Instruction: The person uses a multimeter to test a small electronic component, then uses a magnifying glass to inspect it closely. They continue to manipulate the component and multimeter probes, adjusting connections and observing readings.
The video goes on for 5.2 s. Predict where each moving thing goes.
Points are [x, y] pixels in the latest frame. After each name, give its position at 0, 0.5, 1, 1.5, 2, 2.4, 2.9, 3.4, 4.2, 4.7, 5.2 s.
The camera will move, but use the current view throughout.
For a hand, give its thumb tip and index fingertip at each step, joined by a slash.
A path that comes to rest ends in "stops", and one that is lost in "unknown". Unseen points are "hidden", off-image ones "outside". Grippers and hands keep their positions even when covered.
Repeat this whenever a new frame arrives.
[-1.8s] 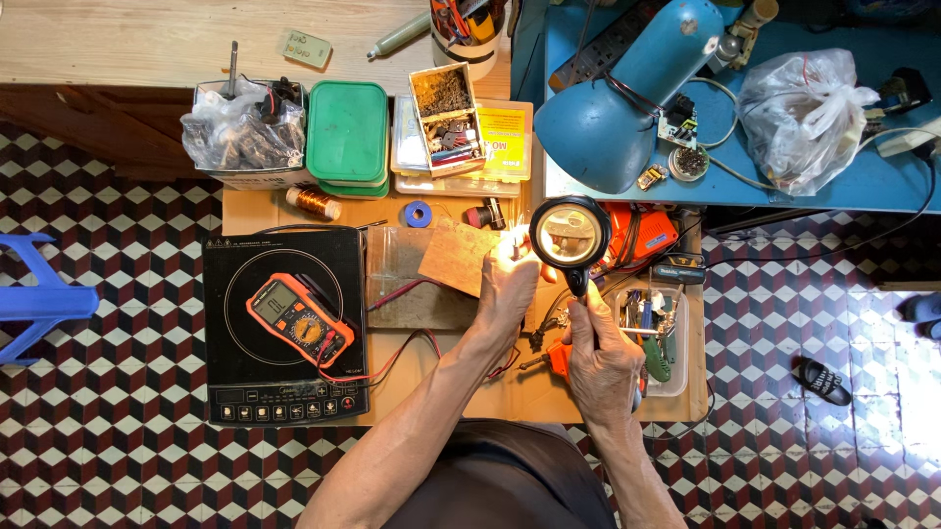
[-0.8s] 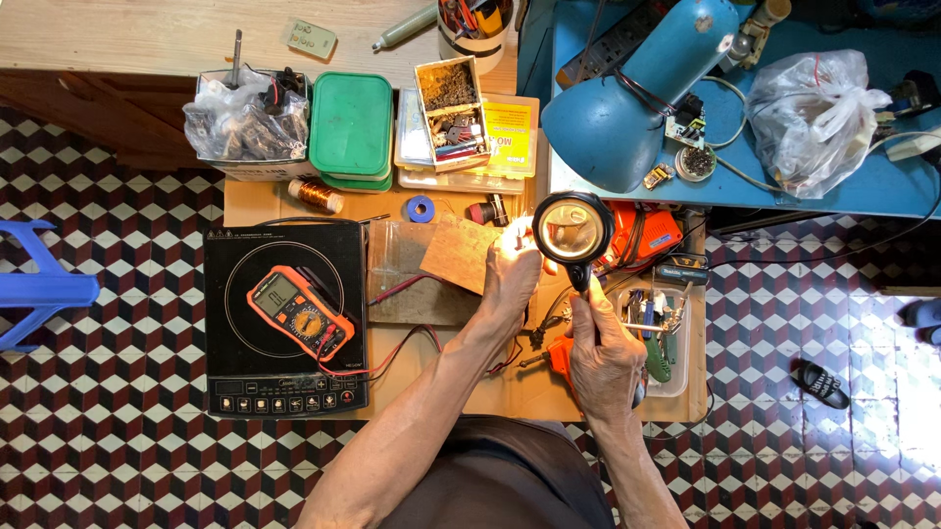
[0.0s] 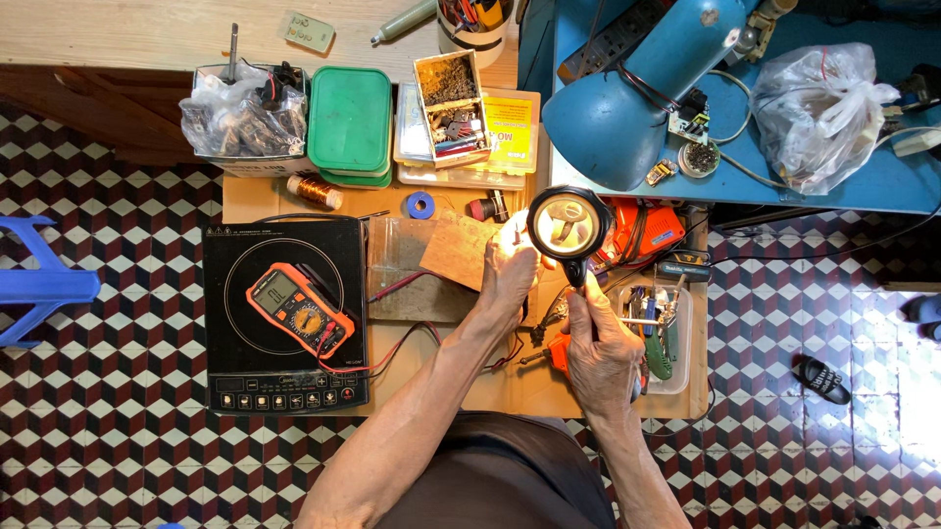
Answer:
black magnifying glass on a clip stand: [570, 247] [568, 246] [570, 244] [564, 245] [563, 244] [560, 246] [546, 256] [538, 262] [570, 246] stops
black multimeter probe: [525, 307] [523, 308] [520, 304] [520, 300] [520, 299] [513, 299] [491, 301] [494, 303] hidden hidden hidden
left hand: [536, 251]/[539, 232] [542, 241]/[541, 223] [531, 229]/[546, 218] [532, 235]/[544, 227] [535, 232]/[546, 227] [527, 228]/[535, 222] [509, 244]/[515, 242] [516, 247]/[523, 244] [546, 227]/[551, 218] [544, 224]/[547, 228] [545, 221]/[546, 227]
right hand: [570, 300]/[581, 274] [569, 301]/[578, 276] [568, 300]/[577, 273] [565, 301]/[576, 271] [563, 300]/[572, 274] [561, 300]/[570, 269] [550, 304]/[558, 274] [544, 304]/[552, 278] [563, 297]/[575, 268] stops

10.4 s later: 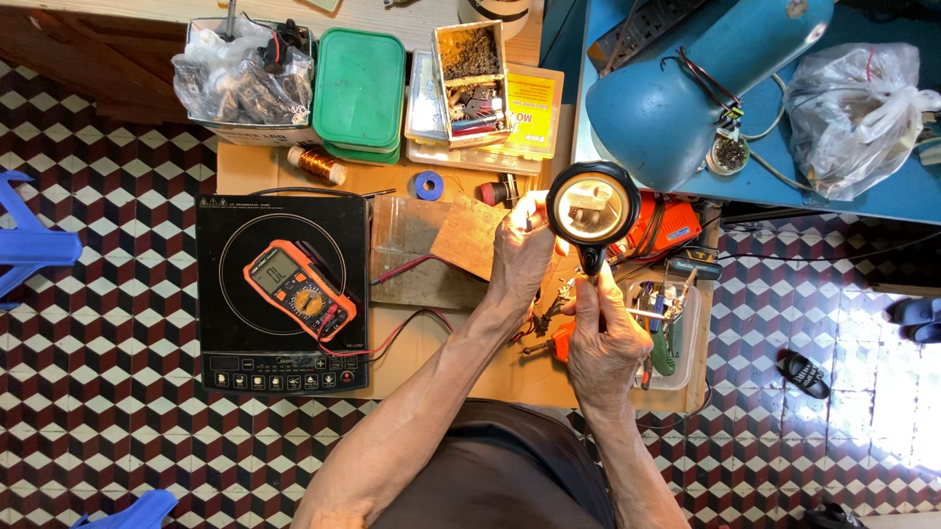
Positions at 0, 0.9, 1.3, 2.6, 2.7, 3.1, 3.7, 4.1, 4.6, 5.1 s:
black magnifying glass on a clip stand: [593, 232] [591, 232] [589, 233] [589, 231] [591, 229] [589, 229] [581, 231] [442, 127] [311, 31] [351, 69]
small black electronic component with pins: [585, 204] [589, 200] [588, 201] [586, 199] [582, 198] [574, 203] [457, 245] [382, 271] [349, 267] [348, 261]
black multimeter probe: hidden hidden hidden hidden hidden hidden hidden [394, 342] [355, 355] [352, 343]
left hand: [570, 208]/[568, 206] [568, 211]/[565, 209] [567, 212]/[563, 209] [568, 211]/[566, 202] [568, 213]/[565, 199] [564, 211]/[560, 195] [548, 217]/[551, 198] [372, 269]/[388, 272] [337, 281]/[353, 282] [334, 277]/[346, 281]
right hand: [579, 287]/[594, 259] [578, 286]/[594, 256] [577, 287]/[593, 256] [577, 284]/[591, 255] [578, 283]/[593, 256] [576, 282]/[590, 256] [570, 278]/[584, 250] [460, 210]/[464, 209] [331, 52]/[340, 58] [349, 94]/[357, 78]

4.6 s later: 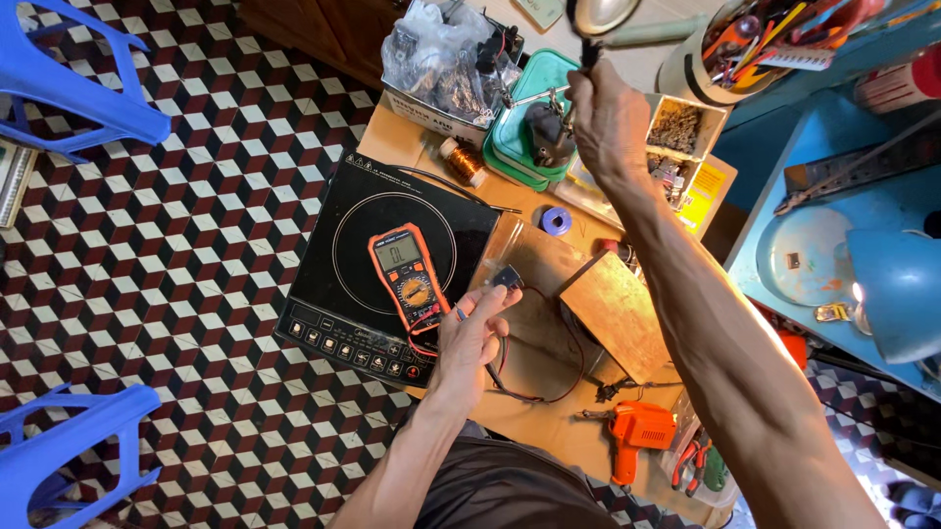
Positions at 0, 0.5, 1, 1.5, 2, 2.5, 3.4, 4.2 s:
black magnifying glass on a clip stand: [588, 56] [586, 97] [609, 158] stops
small black electronic component with pins: [507, 279] [507, 273] [508, 299] [468, 345] [618, 324] [648, 333] [648, 322] [661, 343]
red multimeter probe: [533, 293] [533, 293] [533, 293] [588, 344] [656, 406] [698, 352] [710, 380] [721, 355]
black multimeter probe: [490, 367] [489, 354] [487, 373] [461, 425] [582, 333] [603, 326] [636, 315] [595, 372]
left hand: [499, 291]/[503, 294] [495, 285]/[497, 291] [496, 309]/[499, 313] [461, 360]/[465, 357] [607, 334]/[603, 327] [621, 342]/[625, 321] [644, 322]/[644, 306] [651, 339]/[646, 345]
right hand: [581, 76]/[579, 82] [561, 115]/[570, 102] [596, 373]/[593, 376] [502, 306]/[502, 295] [628, 399]/[619, 378] [674, 340]/[661, 339] [680, 364]/[668, 356] [682, 338]/[664, 346]

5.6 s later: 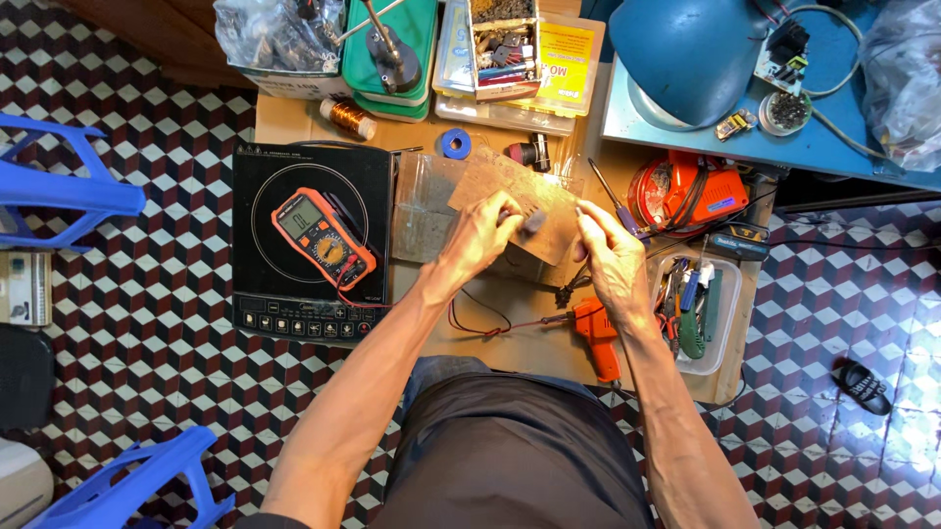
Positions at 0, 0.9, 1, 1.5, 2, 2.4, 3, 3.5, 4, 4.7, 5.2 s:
small black electronic component with pins: [532, 222] [530, 224] [530, 224] [530, 224] [530, 224] [530, 224] [530, 224] [530, 224] [530, 224] [526, 215] [518, 208]
red multimeter probe: [579, 215] [550, 223] [552, 220] [552, 223] [551, 223] [551, 223] hidden hidden hidden [537, 213] [541, 220]
left hand: [519, 217]/[513, 213] [479, 214]/[490, 202] [491, 217]/[497, 200] [525, 214]/[523, 204] [525, 215]/[523, 206] [523, 213]/[523, 206] [516, 216]/[520, 210] [509, 225]/[511, 219] [515, 213]/[514, 207] [513, 208]/[511, 194] [514, 210]/[517, 204]
right hand: [583, 220]/[576, 203] [550, 226]/[549, 214] [549, 227]/[552, 212] [543, 220]/[543, 210] [544, 221]/[542, 211] [542, 221]/[539, 210] [537, 218]/[537, 209] [531, 221]/[528, 212] [538, 216]/[537, 206] [541, 213]/[538, 202] [545, 224]/[542, 214]

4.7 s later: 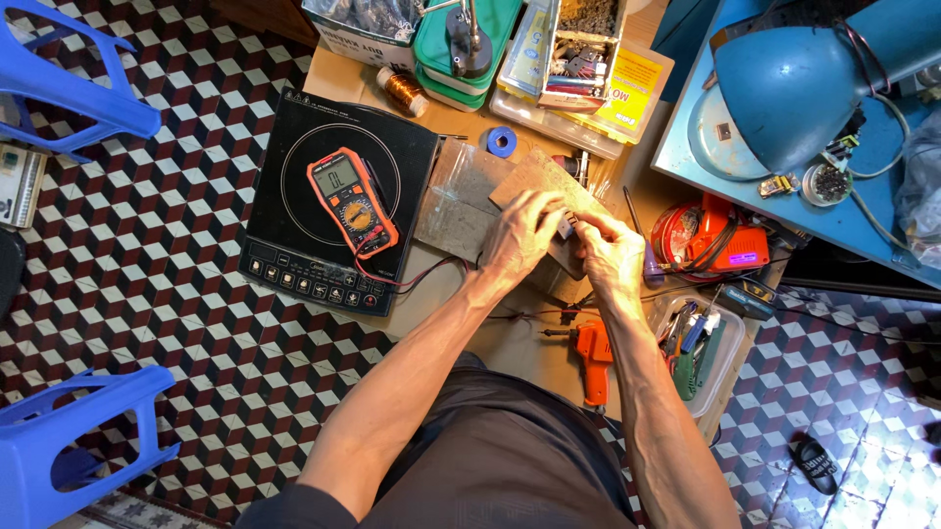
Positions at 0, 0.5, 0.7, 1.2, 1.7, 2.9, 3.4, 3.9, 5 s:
small black electronic component with pins: [566, 225] [556, 216] [554, 214] [556, 209] [559, 210] [559, 210] [559, 210] [559, 210] [566, 215]
black multimeter probe: [543, 219] [531, 221] [534, 214] [543, 206] [538, 242] [544, 229] [544, 229] [548, 230] [551, 210]
left hand: [557, 214]/[557, 201] [554, 217]/[556, 213] [552, 211]/[554, 203] [562, 211]/[561, 197] [553, 235]/[553, 218] [557, 226]/[552, 203] [558, 226]/[553, 203] [558, 224]/[556, 203] [563, 209]/[568, 199]

